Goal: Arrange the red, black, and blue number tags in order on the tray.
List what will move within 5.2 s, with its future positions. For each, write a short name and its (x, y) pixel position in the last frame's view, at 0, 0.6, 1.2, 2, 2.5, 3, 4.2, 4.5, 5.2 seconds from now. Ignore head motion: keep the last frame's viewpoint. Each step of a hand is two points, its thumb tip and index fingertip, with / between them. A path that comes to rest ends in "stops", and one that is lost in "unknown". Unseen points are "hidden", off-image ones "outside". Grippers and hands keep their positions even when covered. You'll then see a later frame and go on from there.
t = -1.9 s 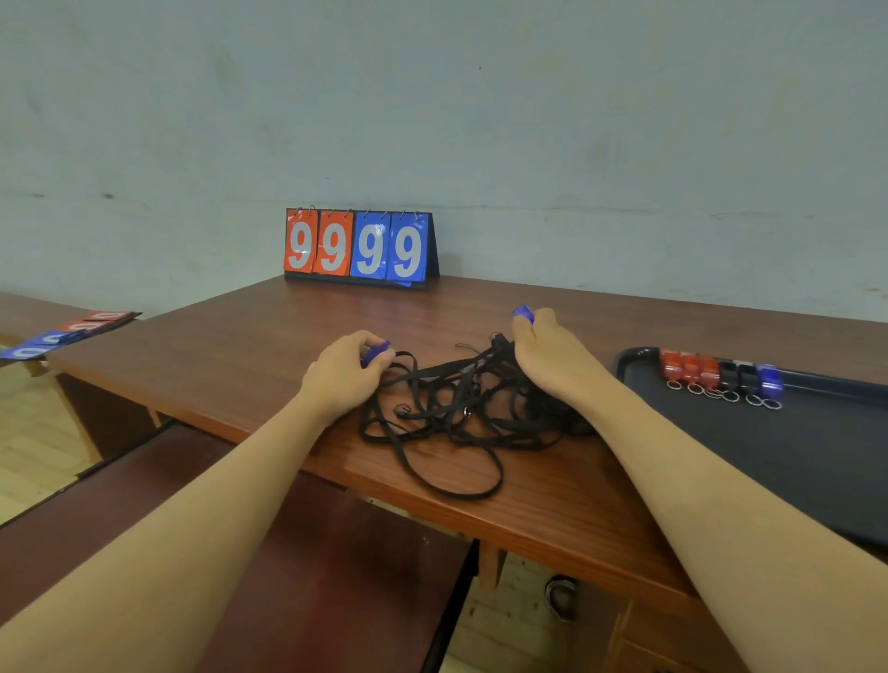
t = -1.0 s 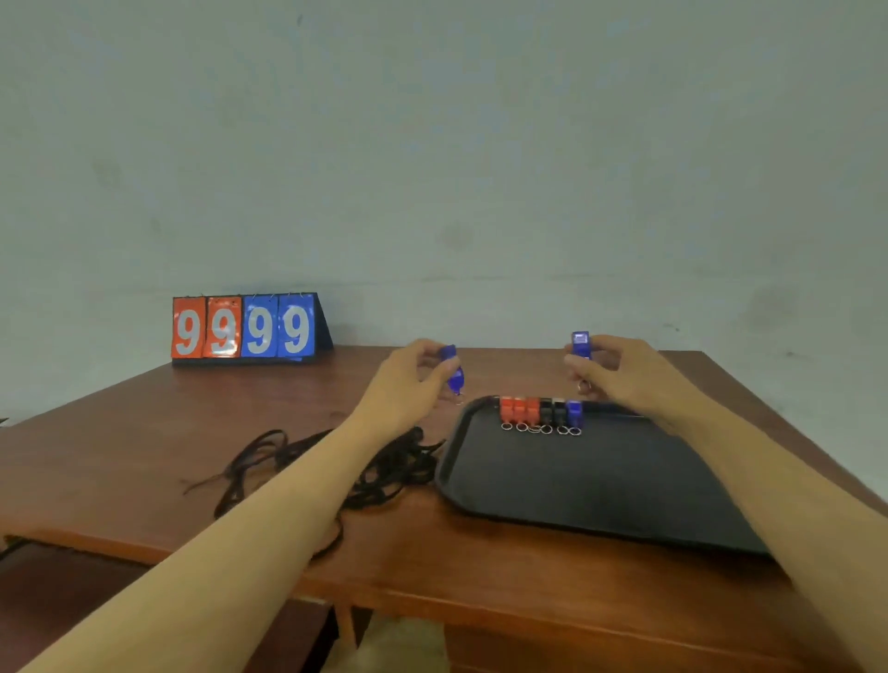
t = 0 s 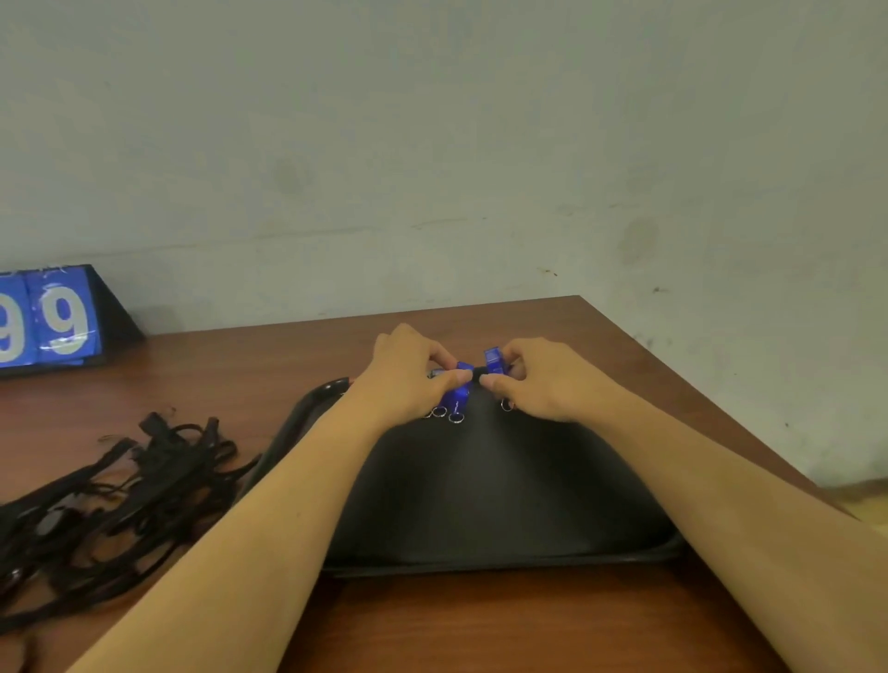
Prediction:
blue whistle: (495, 362) (491, 361) (486, 378) (474, 386) stops
black whistle: (54, 522) (54, 522) (54, 522) (54, 522) hidden hidden (131, 439) (171, 447) (347, 365)
left hand: (467, 369)/(455, 370) (461, 390)/(465, 362) (456, 380)/(456, 354) (422, 337)/(432, 337) (39, 458)/(36, 456) (75, 497)/(54, 514) (146, 458)/(146, 398) (168, 464)/(198, 413) (332, 370)/(322, 352)
right hand: (481, 377)/(495, 370) (477, 373)/(488, 370) (475, 387)/(492, 388) (478, 361)/(468, 357) (392, 450)/(386, 455) (409, 425)/(394, 438) (412, 420)/(440, 443) (415, 419)/(423, 438) (396, 376)/(384, 367)

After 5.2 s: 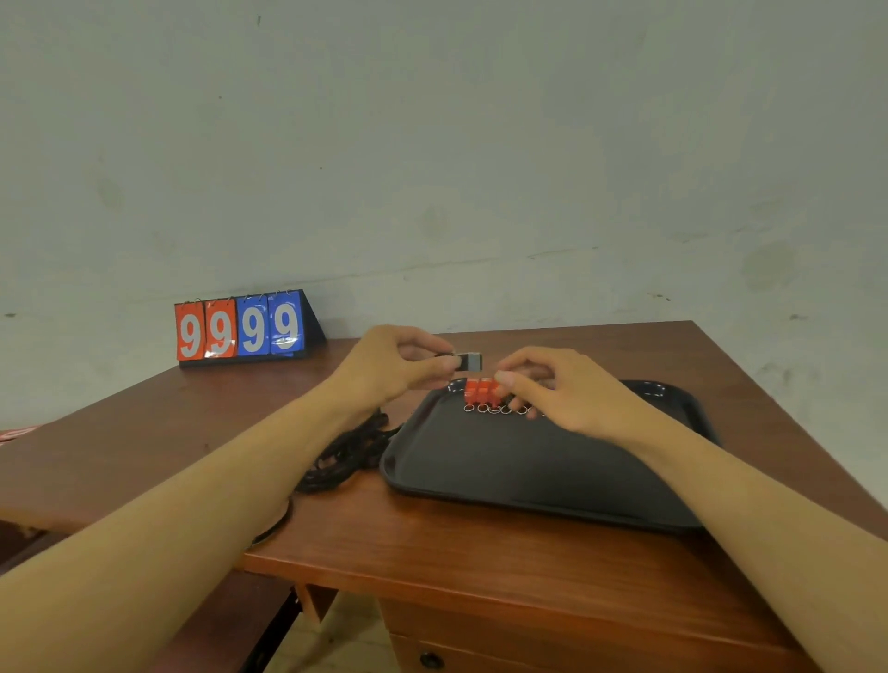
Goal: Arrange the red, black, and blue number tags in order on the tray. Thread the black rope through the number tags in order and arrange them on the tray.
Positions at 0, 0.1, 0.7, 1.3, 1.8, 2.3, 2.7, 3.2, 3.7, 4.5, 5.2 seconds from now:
black whistle: (466, 362) (495, 366) (567, 347) (594, 378) (584, 389) (591, 387) (588, 390) hidden hidden (584, 391) (584, 391)
black lanyard: hidden hidden hidden hidden hidden hidden hidden (409, 405) (452, 401) (505, 406) (510, 409)
tangled bunch of black lanyards: (344, 455) (344, 455) (344, 455) (344, 455) (344, 455) (344, 455) (344, 455) (344, 455) (344, 455) (344, 455) (255, 456)
left hand: (456, 365)/(451, 354) (484, 369)/(475, 360) (380, 407)/(387, 402) (367, 430)/(374, 433) (369, 436)/(374, 416) (375, 436)/(374, 432) (365, 437)/(365, 429) (428, 404)/(431, 405) (462, 406)/(463, 403) (386, 402)/(383, 421) (361, 391)/(363, 413)
right hand: (498, 373)/(490, 368) (504, 368)/(499, 367) (572, 332)/(569, 336) (593, 388)/(594, 378) (578, 386)/(589, 395) (583, 385)/(594, 397) (583, 393)/(604, 410) (537, 367)/(547, 348) (492, 396)/(497, 412) (670, 384)/(669, 413) (697, 378)/(706, 413)

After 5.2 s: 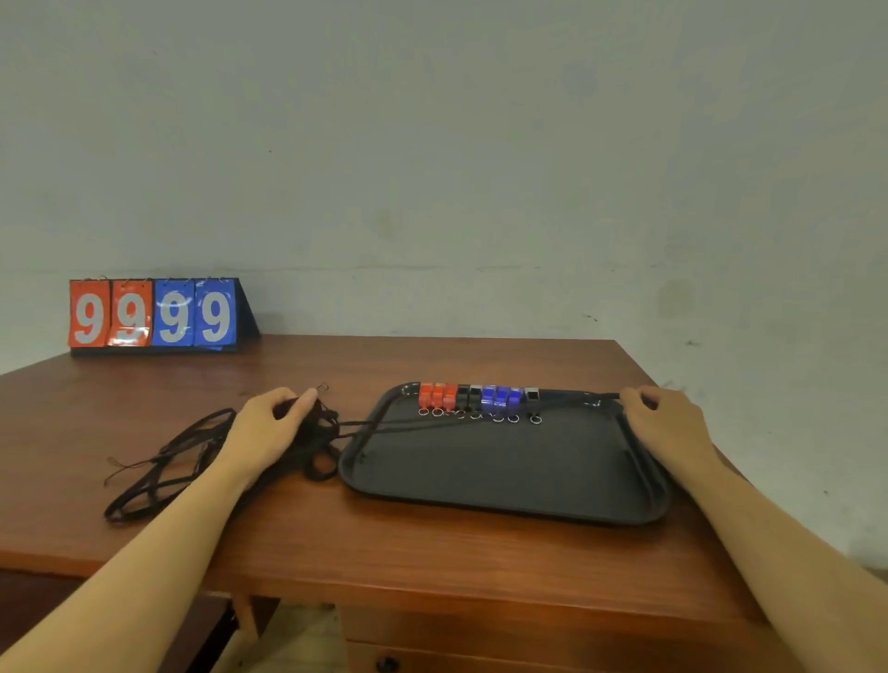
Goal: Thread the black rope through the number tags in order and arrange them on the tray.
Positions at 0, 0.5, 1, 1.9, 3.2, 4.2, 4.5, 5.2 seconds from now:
black lanyard: (465, 413) (485, 409) (484, 411) (485, 425) (483, 406) (477, 394) (474, 402) (479, 429)
tangled bunch of black lanyards: (201, 458) (197, 457) (205, 455) (196, 461) (193, 461) (202, 458) (246, 457) (255, 464)
left hand: (316, 391)/(315, 414) (264, 391)/(267, 384) (345, 412)/(329, 430) (304, 386)/(300, 401) (282, 395)/(280, 427) (279, 364)/(302, 406) (307, 363)/(309, 374) (333, 429)/(353, 381)
right hand: (630, 391)/(637, 422) (647, 390)/(641, 415) (649, 385)/(634, 393) (638, 394)/(626, 400) (653, 395)/(640, 392) (619, 392)/(625, 402) (611, 386)/(617, 394) (621, 392)/(625, 399)

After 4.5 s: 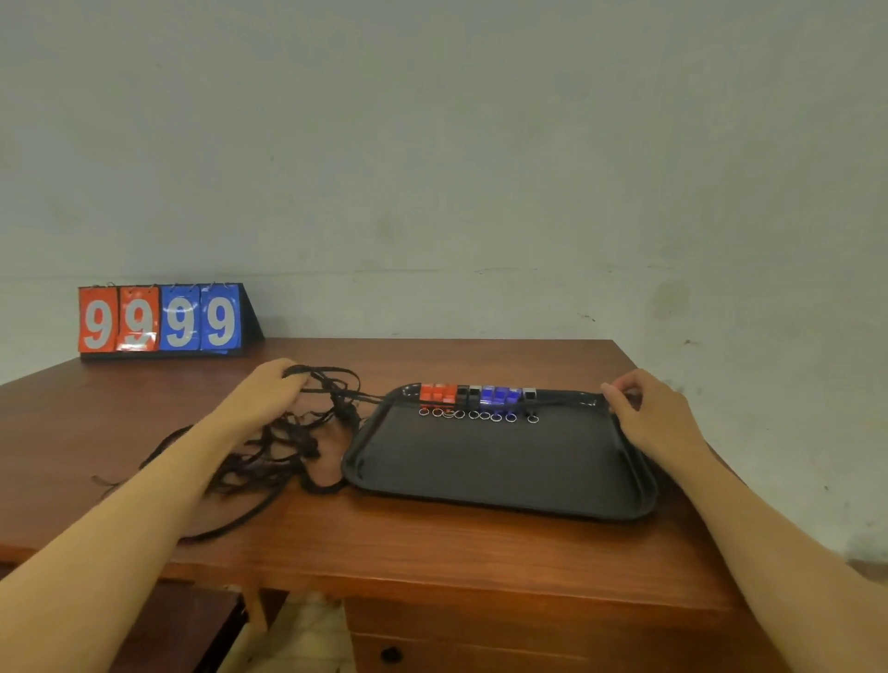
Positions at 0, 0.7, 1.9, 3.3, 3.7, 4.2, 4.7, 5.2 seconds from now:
black lanyard: (472, 402) (477, 429) (471, 424) (405, 415) (448, 350) (479, 332) (511, 322) (466, 345)
tangled bunch of black lanyards: (253, 458) (261, 465) (274, 455) (230, 452) (212, 461) (202, 466) (190, 468) (198, 453)
left hand: (310, 366)/(312, 377) (336, 430)/(354, 384) (292, 393)/(293, 387) (328, 366)/(341, 367) (289, 383)/(304, 390) (278, 388)/(278, 408) (275, 396)/(268, 415) (326, 393)/(331, 389)
right hand: (605, 386)/(611, 393) (614, 391)/(619, 398) (603, 398)/(604, 401) (408, 422)/(421, 441) (466, 345)/(459, 374) (499, 328)/(480, 350) (524, 321)/(501, 342) (466, 338)/(451, 360)

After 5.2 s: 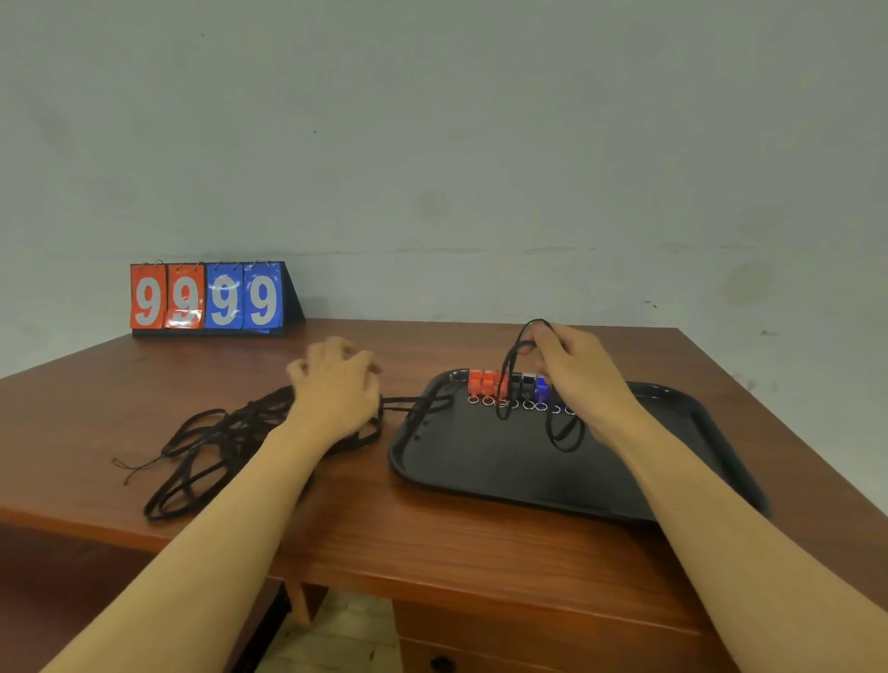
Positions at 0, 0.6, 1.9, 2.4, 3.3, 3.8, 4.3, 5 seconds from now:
black lanyard: (530, 326) (526, 333) (505, 366) (548, 374) (559, 392) (565, 407) (560, 409) (572, 415)
left hand: (371, 376)/(377, 371) (399, 390)/(398, 390) (405, 360)/(419, 379) (413, 368)/(419, 384) (414, 385)/(407, 389) (418, 384)/(402, 388) (408, 413)/(391, 412) (371, 403)/(365, 406)
right hand: (531, 319)/(513, 343) (529, 329)/(510, 355) (588, 333)/(588, 300) (680, 367)/(683, 396) (718, 394)/(724, 409) (729, 411)/(729, 419) (710, 399)/(711, 406) (671, 391)/(662, 394)

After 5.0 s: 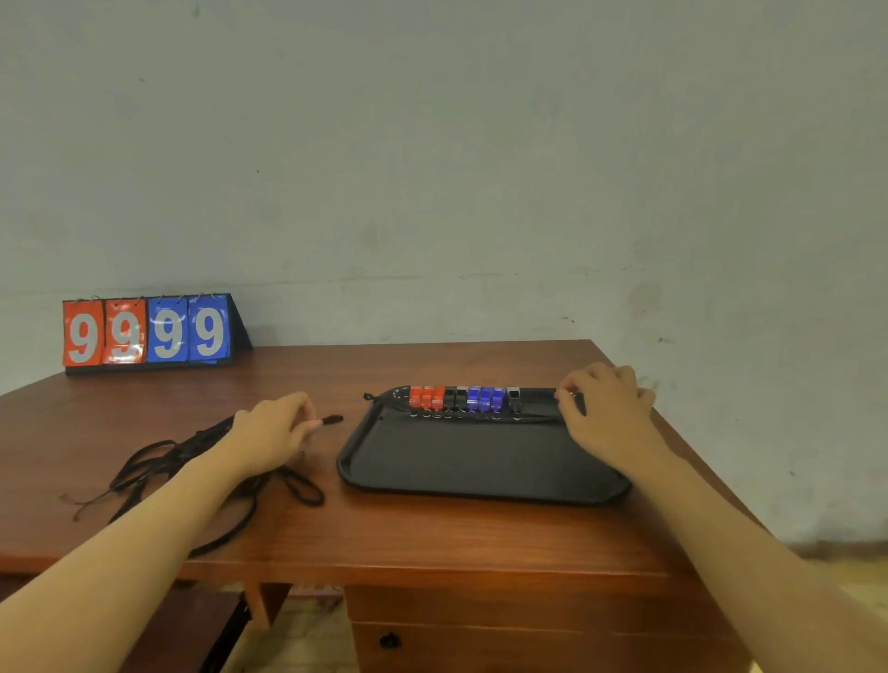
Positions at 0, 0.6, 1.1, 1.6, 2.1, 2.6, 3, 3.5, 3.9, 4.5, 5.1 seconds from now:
black lanyard: (298, 480) (323, 461) (445, 422) (436, 421) (473, 402) (474, 418) (477, 421) stops
left hand: (320, 422)/(315, 425) (454, 419)/(474, 417) (427, 416)/(438, 431) (347, 429)/(346, 438) (359, 404)/(363, 406) (355, 408)/(359, 405) (360, 406)/(362, 417) (367, 406)/(364, 408) (369, 401)/(353, 420) (330, 392)/(325, 396) (388, 391)/(400, 385)
right hand: (566, 393)/(560, 397) (530, 446)/(530, 400) (555, 433)/(550, 437) (619, 413)/(610, 421) (608, 399)/(599, 407) (605, 406)/(598, 409) (604, 407)/(594, 404) (610, 407)/(603, 404) (608, 407)/(612, 406) (607, 406)/(610, 409) (592, 394)/(584, 392)

